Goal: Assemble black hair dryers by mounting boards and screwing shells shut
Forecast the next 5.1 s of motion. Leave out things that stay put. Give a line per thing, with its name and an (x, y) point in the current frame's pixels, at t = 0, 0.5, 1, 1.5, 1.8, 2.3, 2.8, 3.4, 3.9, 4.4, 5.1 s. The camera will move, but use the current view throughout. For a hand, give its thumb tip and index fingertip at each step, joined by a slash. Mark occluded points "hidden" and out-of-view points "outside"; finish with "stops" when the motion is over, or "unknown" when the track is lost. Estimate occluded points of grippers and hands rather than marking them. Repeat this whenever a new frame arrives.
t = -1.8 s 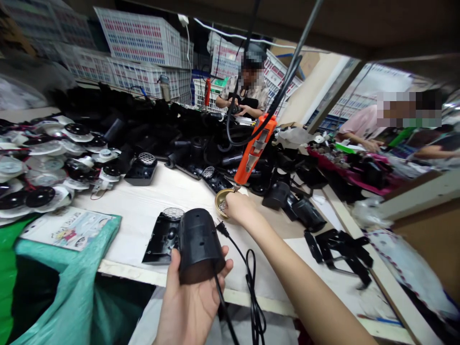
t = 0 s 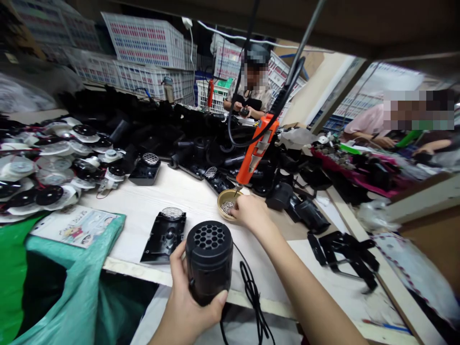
black hair dryer body with cord: (209, 262) (209, 251) (211, 254) (213, 255) (214, 255) (214, 256) (214, 254) (217, 238) (217, 237) (214, 239) (207, 246)
left hand: (224, 279)/(191, 241) (218, 258)/(194, 235) (222, 260)/(202, 236) (224, 259)/(203, 236) (225, 262)/(203, 235) (225, 263)/(203, 235) (225, 259)/(204, 234) (221, 253)/(209, 224) (223, 254)/(205, 229) (224, 243)/(207, 222) (206, 250)/(199, 224)
right hand: (231, 209)/(235, 208) (235, 206)/(235, 209) (212, 231)/(206, 230) (218, 232)/(210, 232) (221, 232)/(215, 233) (222, 236)/(214, 237) (223, 236)/(216, 233) (209, 257)/(205, 258) (214, 255)/(209, 261) (220, 218)/(217, 223) (269, 175)/(264, 166)

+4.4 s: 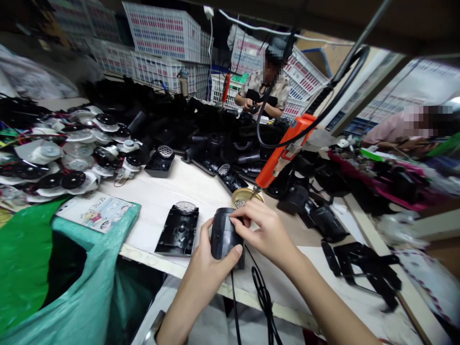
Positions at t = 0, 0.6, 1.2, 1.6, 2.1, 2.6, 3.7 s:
black hair dryer body with cord: (227, 238) (222, 244) (222, 264) (219, 259) (222, 255) (222, 255) (220, 250)
orange electric screwdriver: (284, 153) (284, 153) (347, 205) (416, 291) (383, 268) (345, 264) (343, 224)
left hand: (238, 243)/(220, 219) (223, 249)/(212, 221) (230, 299)/(211, 229) (234, 266)/(208, 230) (235, 261)/(209, 230) (235, 253)/(217, 226) (228, 242)/(213, 225)
right hand: (235, 217)/(232, 223) (293, 177)/(286, 168) (299, 209)/(297, 202) (383, 254)/(363, 247) (369, 251)/(356, 235) (327, 255)/(303, 253) (305, 232)/(298, 213)

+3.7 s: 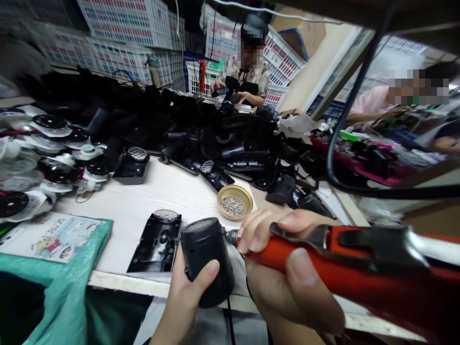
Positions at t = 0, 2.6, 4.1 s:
black hair dryer body with cord: (207, 261) (216, 259) (204, 294)
left hand: (213, 252)/(199, 231) (231, 250)/(221, 234) outside/(196, 247)

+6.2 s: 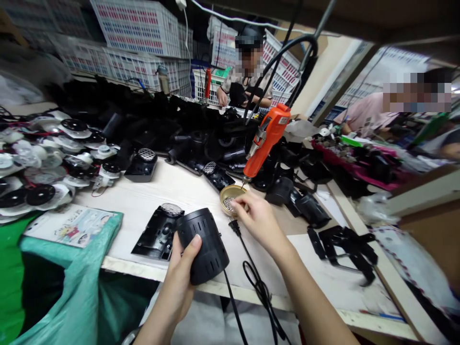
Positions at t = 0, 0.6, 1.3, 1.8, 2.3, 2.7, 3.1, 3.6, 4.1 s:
left hand: (197, 230)/(189, 220) (198, 227)/(193, 221) (202, 229)/(194, 222) (199, 228)/(192, 222) (199, 228)/(193, 221) (200, 229)/(194, 222) (201, 228)/(192, 220) (206, 231)/(200, 224) (206, 233)/(198, 225)
right hand: (232, 206)/(231, 211) (232, 208)/(236, 207) (238, 209)/(241, 210) (242, 205)/(239, 208) (245, 202)/(245, 206) (247, 202)/(249, 203) (246, 212)/(245, 206) (215, 258)/(204, 258) (213, 266)/(206, 268)

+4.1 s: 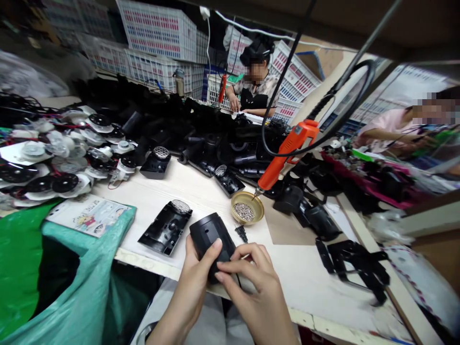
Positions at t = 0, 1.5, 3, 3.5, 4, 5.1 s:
black hair dryer body with cord: (213, 245) (201, 268) (215, 251) (216, 248) (214, 276) outside
orange electric screwdriver: (287, 156) (293, 169) hidden (322, 287) (339, 196) (274, 159)
left hand: (219, 234)/(209, 226) (190, 262)/(206, 235) (218, 232)/(206, 225) (220, 228)/(213, 225) (213, 306)/(200, 233) outside/(261, 290)
right hand: (224, 268)/(218, 269) (274, 183)/(273, 177) unknown

